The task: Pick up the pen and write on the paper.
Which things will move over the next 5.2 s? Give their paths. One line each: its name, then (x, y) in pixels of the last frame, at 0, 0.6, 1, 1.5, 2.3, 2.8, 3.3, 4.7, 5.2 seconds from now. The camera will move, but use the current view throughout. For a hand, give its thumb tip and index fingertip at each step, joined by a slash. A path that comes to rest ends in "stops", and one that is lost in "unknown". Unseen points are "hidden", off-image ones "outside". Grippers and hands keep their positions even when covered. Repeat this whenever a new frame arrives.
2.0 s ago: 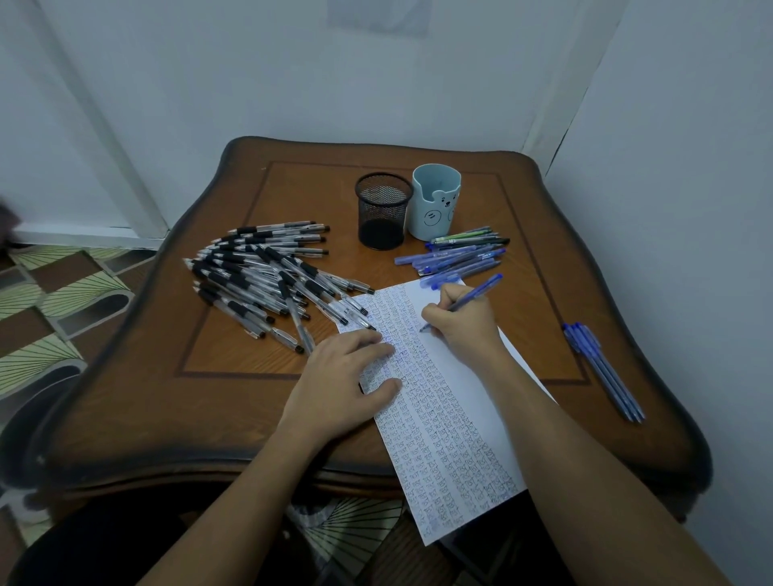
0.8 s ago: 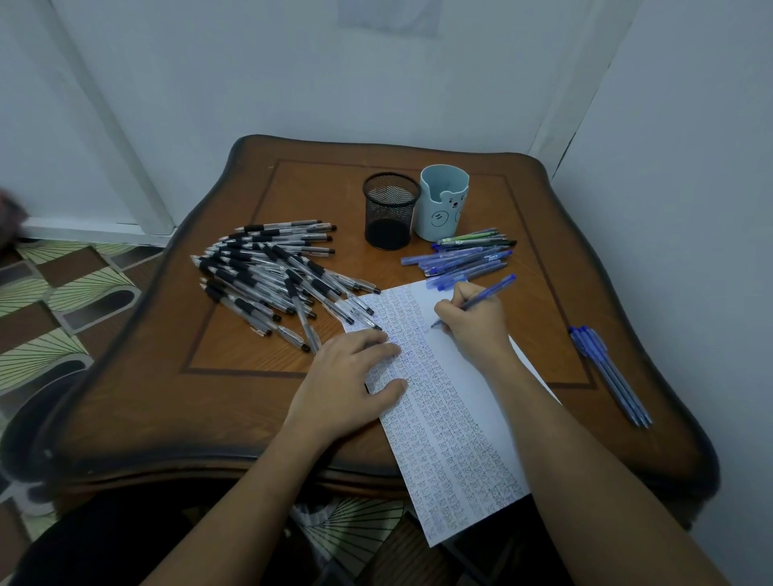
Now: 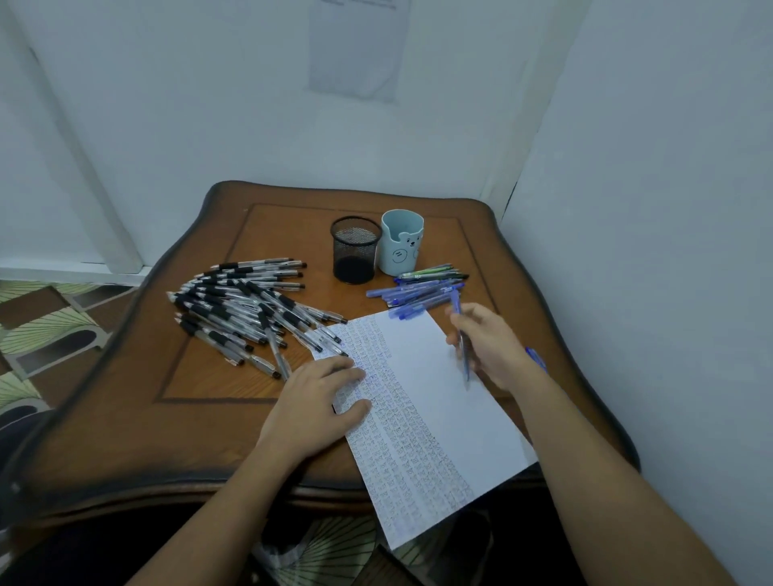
blue ballpoint pen: (461, 336) (561, 387) hidden hidden (559, 385) stops
blue ballpoint pen: hidden hidden (432, 303) (423, 298) (440, 320) (429, 330) (429, 329) (430, 330) (448, 318)
right hand: (452, 313)/(446, 318) (550, 363)/(554, 357) (445, 322)/(429, 313) (430, 298)/(418, 295) (410, 306)/(418, 325) (400, 341)/(416, 345) (397, 342)/(418, 345) (404, 340)/(420, 345) (424, 308)/(426, 321)

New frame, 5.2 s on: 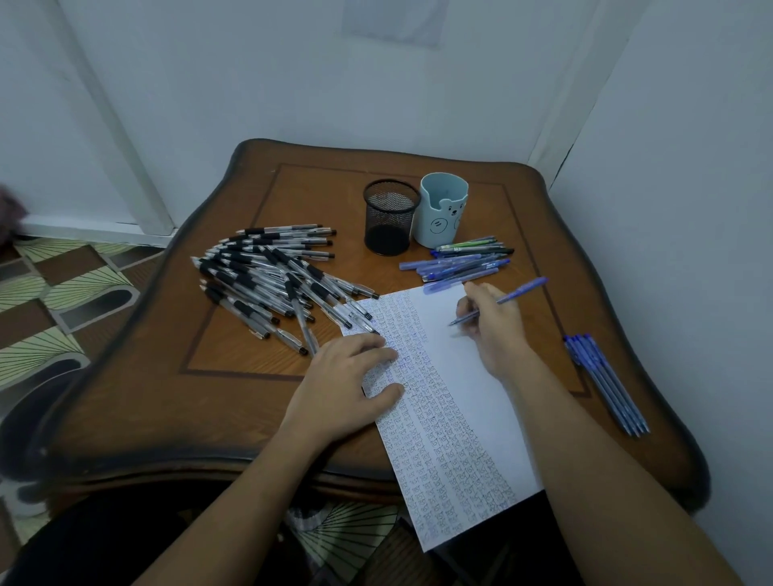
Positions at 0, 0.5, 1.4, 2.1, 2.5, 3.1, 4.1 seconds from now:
blue ballpoint pen: (498, 302) (505, 328) (630, 380) stops
translucent light purple pen: hidden hidden hidden (458, 276) (491, 306) (531, 284) (475, 308)
translucent purple pen cap: hidden hidden hidden (438, 279) (463, 301) (475, 313) hidden
right hand: (464, 287)/(467, 302) (491, 297)/(476, 303) (592, 321)/(589, 311) (458, 275)/(452, 274) (476, 301)/(469, 305) (522, 287)/(517, 272) (427, 303)/(444, 326)

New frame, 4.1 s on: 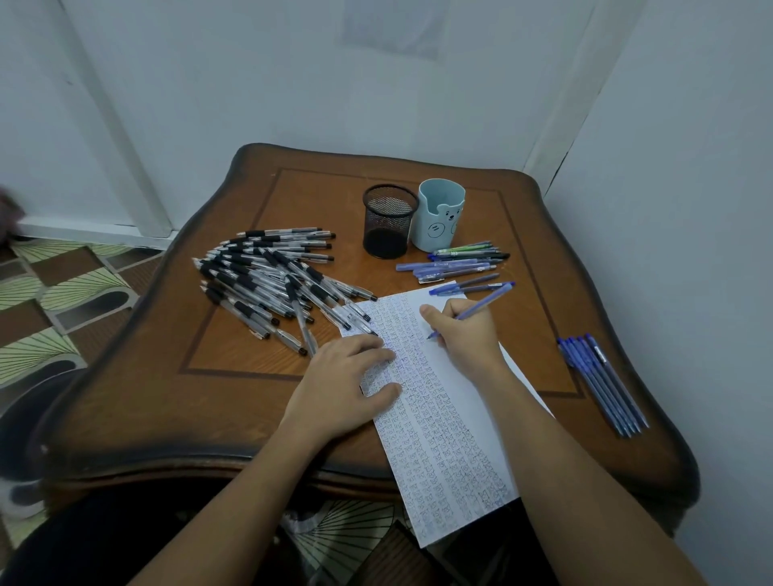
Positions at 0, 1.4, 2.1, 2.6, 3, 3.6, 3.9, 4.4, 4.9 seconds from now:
translucent light purple pen: (471, 311) (466, 318) (467, 316) (467, 316) (468, 316) (467, 316) (483, 310) (522, 315) (474, 340)
translucent purple pen cap: (471, 315) (471, 315) (471, 315) (471, 315) (471, 315) (471, 315) (471, 315) (471, 315) (424, 335)
left hand: (400, 383)/(396, 352) (400, 383)/(396, 354) (400, 383)/(396, 354) (400, 382)/(396, 353) (401, 382)/(395, 353) (400, 383)/(395, 353) (400, 384)/(394, 355) (401, 384)/(395, 354) (398, 372)/(390, 324)
right hand: (425, 305)/(441, 328) (426, 323)/(441, 335) (428, 323)/(441, 334) (428, 324)/(443, 335) (430, 325)/(448, 335) (430, 322)/(443, 333) (439, 295)/(446, 318) (493, 294)/(487, 297) (435, 342)/(437, 332)

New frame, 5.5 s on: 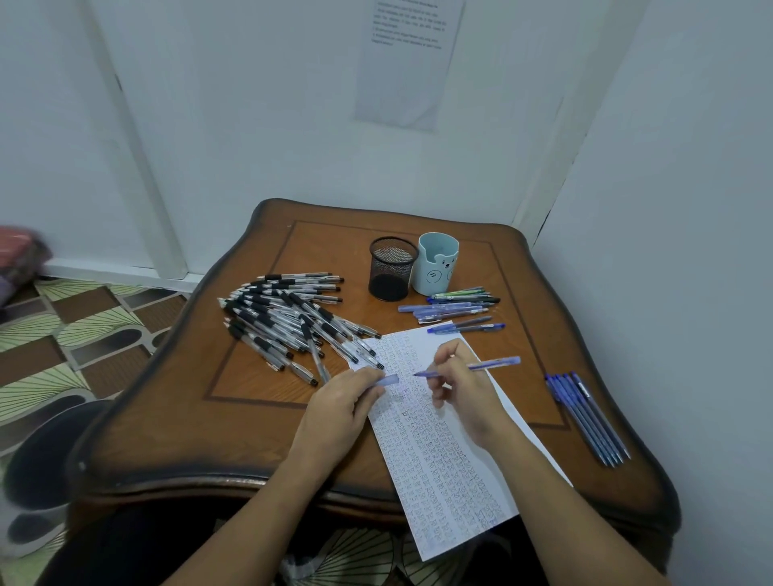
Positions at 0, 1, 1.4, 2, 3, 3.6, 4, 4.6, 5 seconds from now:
translucent light purple pen: (467, 367) (424, 375) (354, 375) (26, 418) hidden hidden hidden hidden hidden
translucent purple pen cap: (386, 381) (385, 377) (325, 368) outside hidden hidden hidden hidden hidden
blue ballpoint pen: (473, 329) (473, 329) (473, 329) hidden (464, 329) (475, 334) (482, 318) (470, 348) (490, 352)
left hand: (382, 386)/(384, 375) (376, 381)/(379, 370) (313, 368)/(323, 359) outside (410, 369)/(410, 342) (418, 408)/(401, 362) (417, 408)/(402, 364) (416, 406)/(403, 364) (418, 412)/(402, 369)
right hand: (437, 370)/(431, 367) (422, 370)/(425, 368) (360, 376)/(354, 379) (25, 388)/(51, 371) (474, 338)/(453, 328) (472, 335)/(469, 335) (462, 327)/(455, 331) (457, 349)/(478, 305) (467, 333)/(485, 347)

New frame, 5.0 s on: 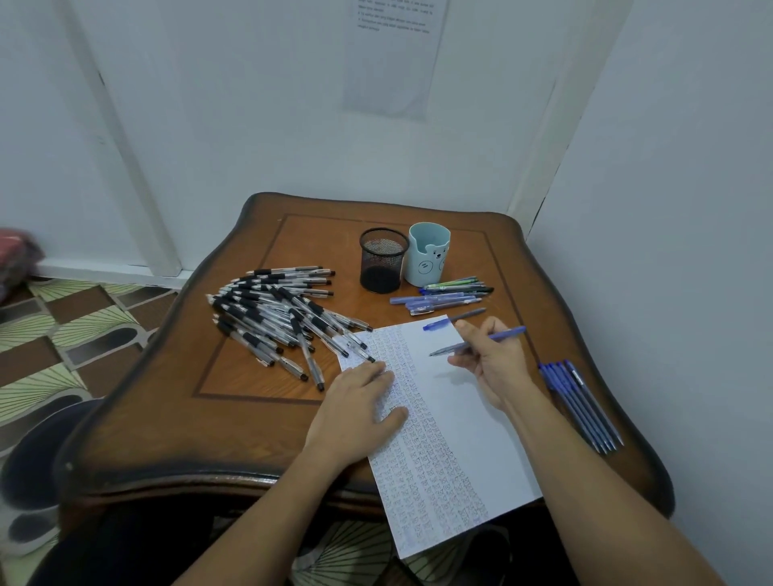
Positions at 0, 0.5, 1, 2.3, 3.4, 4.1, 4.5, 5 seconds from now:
blue ballpoint pen: (478, 342) (459, 348) (452, 347) (452, 348) (453, 348) (457, 345) (451, 344) (450, 347)
right hand: (457, 323)/(475, 337) (418, 337)/(428, 348) (419, 353)/(437, 362) (421, 355)/(441, 362) (423, 354)/(441, 361) (428, 350)/(442, 357) (424, 349)/(438, 358) (423, 353)/(439, 362)

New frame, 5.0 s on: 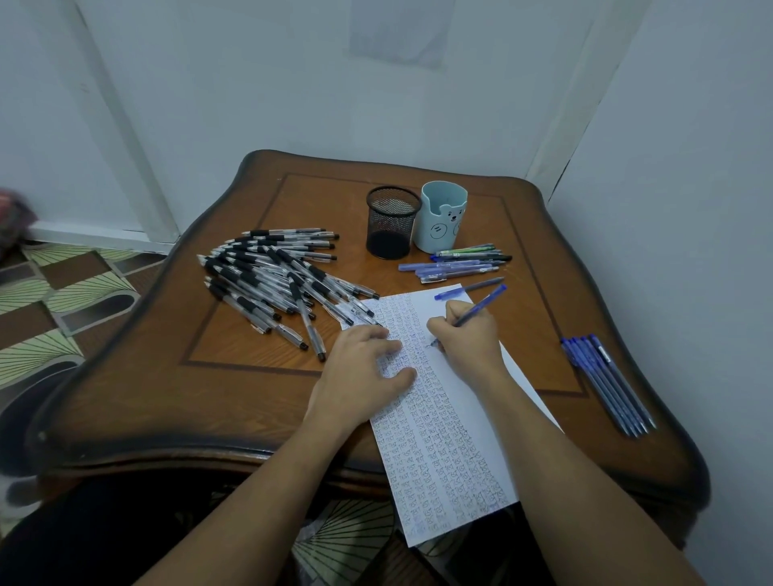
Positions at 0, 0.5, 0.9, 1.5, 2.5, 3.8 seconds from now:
blue ballpoint pen: (470, 314) (507, 308) (477, 309) (480, 307) (641, 384) (627, 381)
gray pen with blue cap: (470, 288) (470, 288) (470, 288) (470, 288) (470, 288) (505, 291)
right hand: (435, 323)/(454, 332) (475, 292)/(468, 312) (480, 287)/(458, 292) (473, 282)/(462, 291) (623, 359)/(612, 360) (483, 253)/(475, 241)

